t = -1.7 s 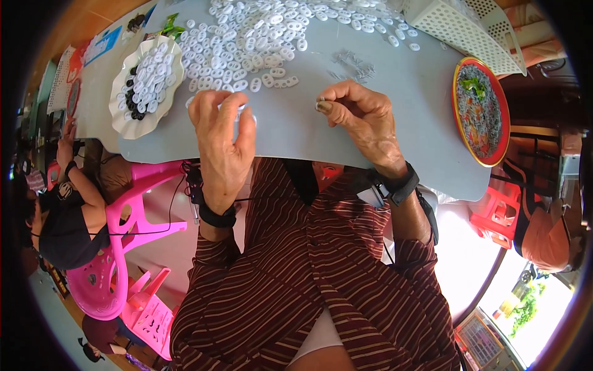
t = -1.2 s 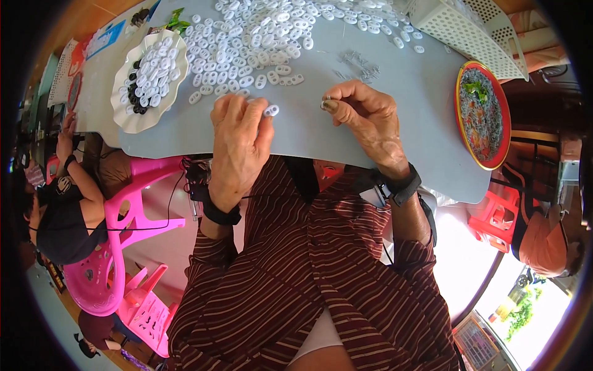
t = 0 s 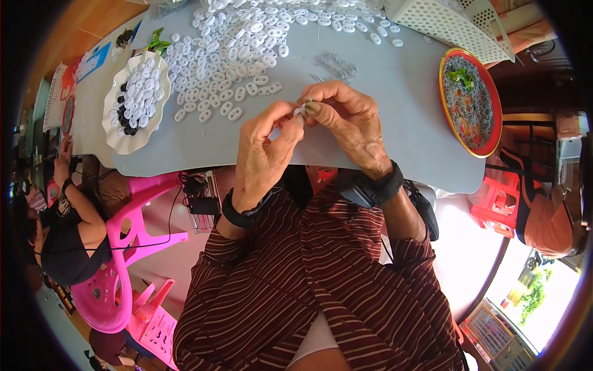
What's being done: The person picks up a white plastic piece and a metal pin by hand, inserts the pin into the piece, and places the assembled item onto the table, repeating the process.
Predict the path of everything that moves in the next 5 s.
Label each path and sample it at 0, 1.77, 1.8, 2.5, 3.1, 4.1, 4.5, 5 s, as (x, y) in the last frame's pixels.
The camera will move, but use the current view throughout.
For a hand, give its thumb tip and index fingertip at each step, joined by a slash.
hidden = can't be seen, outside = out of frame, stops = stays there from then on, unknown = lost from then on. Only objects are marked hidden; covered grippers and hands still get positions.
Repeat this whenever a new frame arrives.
white oval plastic shell: (298, 111) (301, 112) (303, 114) (290, 103) (294, 95) (290, 98) (294, 99) (300, 102)
left hand: (299, 116)/(301, 113) (292, 114)/(297, 129) (294, 114)/(298, 130) (279, 96)/(294, 105) (285, 97)/(297, 99) (283, 99)/(290, 107) (285, 101)/(289, 112) (291, 105)/(293, 114)

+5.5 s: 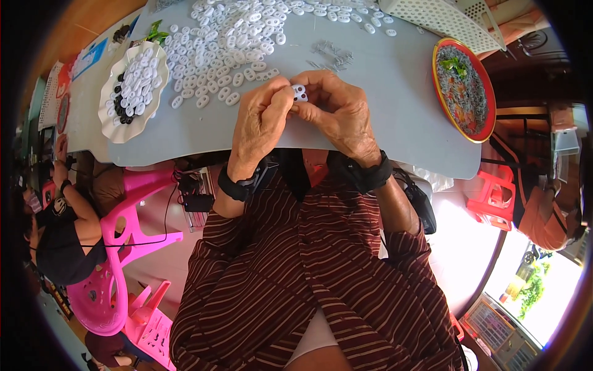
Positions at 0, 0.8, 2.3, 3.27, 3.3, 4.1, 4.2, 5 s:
white oval plastic shell: (298, 92) (301, 98) (302, 99) outside outside hidden hidden hidden
small white plastic insert: hidden hidden hidden hidden hidden (283, 83) (282, 90) (304, 96)
left hand: (285, 90)/(286, 100) (288, 94)/(286, 103) (290, 91)/(292, 105) (288, 129)/(287, 128) (288, 129)/(287, 129) (266, 92)/(288, 105) (269, 89)/(294, 104) (302, 98)/(305, 101)
right hand: (293, 107)/(298, 86) (298, 110)/(304, 93) (299, 111)/(302, 93) outside outside (290, 80)/(286, 75) (290, 84)/(287, 77) (319, 83)/(320, 82)

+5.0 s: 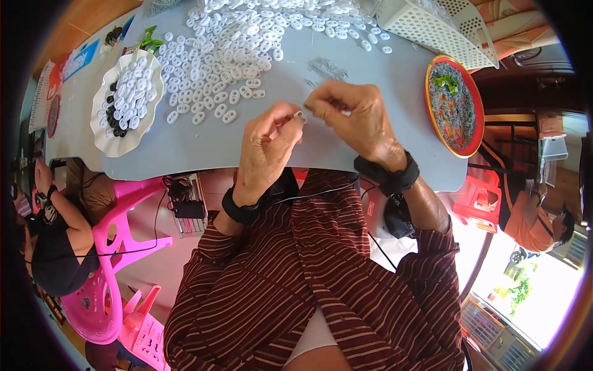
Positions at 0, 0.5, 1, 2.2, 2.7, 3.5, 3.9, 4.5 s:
small white plastic insert: (299, 115) (304, 120) (304, 122) (307, 117) (309, 116) (313, 121) (315, 120) (316, 118)
small metal pin: hidden hidden (311, 64) (313, 112) (313, 112) hidden hidden hidden
left hand: (298, 117)/(301, 119) (302, 124)/(301, 124) (301, 127)/(302, 124) (306, 119)/(307, 119) (308, 119)/(307, 121) (314, 125)/(313, 125) stops
right hand: (315, 103)/(316, 102) (324, 70)/(326, 73) (319, 61)/(317, 60) (322, 111)/(317, 101) (321, 113)/(318, 101) (324, 118)/(320, 115) stops

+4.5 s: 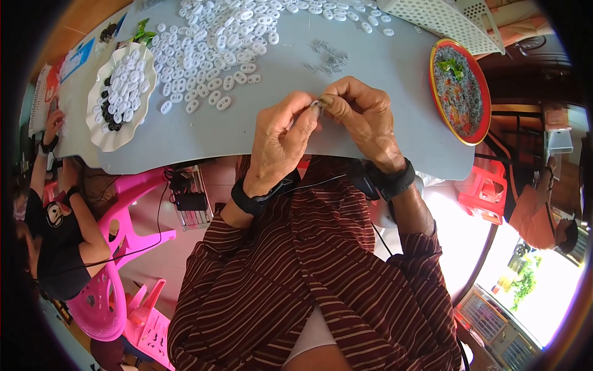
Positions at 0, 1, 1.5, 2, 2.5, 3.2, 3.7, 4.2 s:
small white plastic insert: (316, 103) (325, 107) (329, 97) (323, 94) (333, 89) (327, 97) (321, 103) (318, 106)
white oval plastic shell: hidden (234, 101) (316, 102) (314, 96) (314, 96) (314, 87) stops
left hand: (317, 109)/(316, 112) (231, 111)/(231, 96) (312, 103)/(315, 99) (314, 98)/(316, 92) (311, 96)/(311, 94) (309, 88)/(314, 89) (306, 88)/(309, 95) (308, 91)/(308, 99)
right hand: (324, 102)/(322, 101) (327, 109)/(325, 99) (332, 97)/(326, 95) (328, 96)/(324, 92) (337, 92)/(331, 86) (334, 97)/(327, 88) (328, 101)/(326, 87) (324, 105)/(327, 87)

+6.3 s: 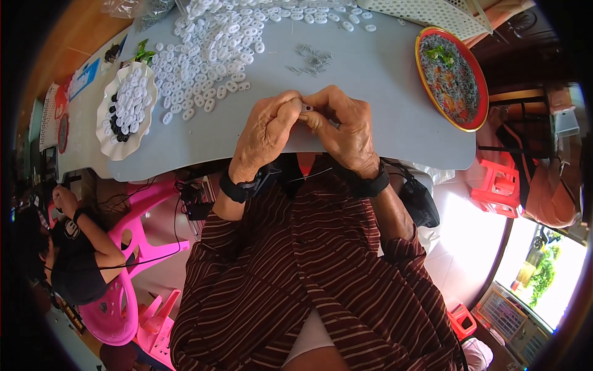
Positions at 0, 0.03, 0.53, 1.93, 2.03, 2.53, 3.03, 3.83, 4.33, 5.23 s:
white oval plastic shell: (306, 108) (306, 108) (309, 103) (289, 42) (292, 38) (285, 27) hidden hidden hidden hidden
left hand: (293, 98)/(291, 109) (293, 98)/(291, 110) (298, 96)/(295, 111) (300, 114)/(297, 126) (299, 115)/(297, 126) (300, 115)/(295, 121) (299, 115)/(296, 120) (264, 101)/(278, 108) (260, 101)/(273, 110) (264, 103)/(273, 109)
right hand: (299, 118)/(310, 104) (299, 118)/(310, 105) (306, 113)/(308, 101) (277, 38)/(268, 38) (280, 34)/(272, 34) (293, 23)/(286, 24) (302, 17)/(297, 20) (310, 24)/(310, 26) (301, 40)/(302, 41) (315, 52)/(313, 52)

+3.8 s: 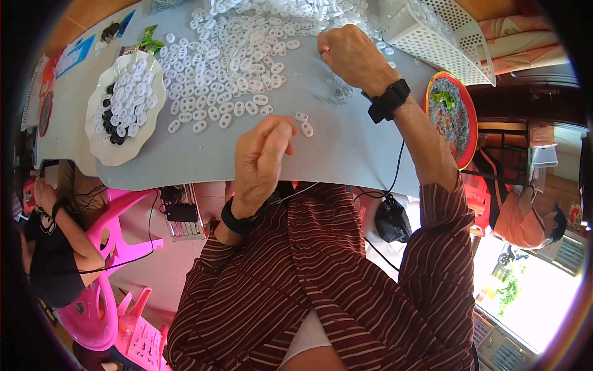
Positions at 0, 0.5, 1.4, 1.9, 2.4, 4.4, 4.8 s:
small white plastic insert: hidden hidden hidden hidden (278, 81) (282, 97) (285, 118)
left hand: (286, 128)/(297, 135) (281, 127)/(289, 135) (285, 130)/(289, 134) (289, 131)/(290, 136) (290, 132)/(294, 137) (279, 122)/(285, 137) (267, 110)/(283, 136)
right hand: (330, 48)/(329, 49) (320, 64)/(321, 65) (336, 82)/(332, 80) (325, 89)/(324, 90) (290, 79)/(284, 75) (296, 95)/(294, 98) (299, 118)/(293, 116)

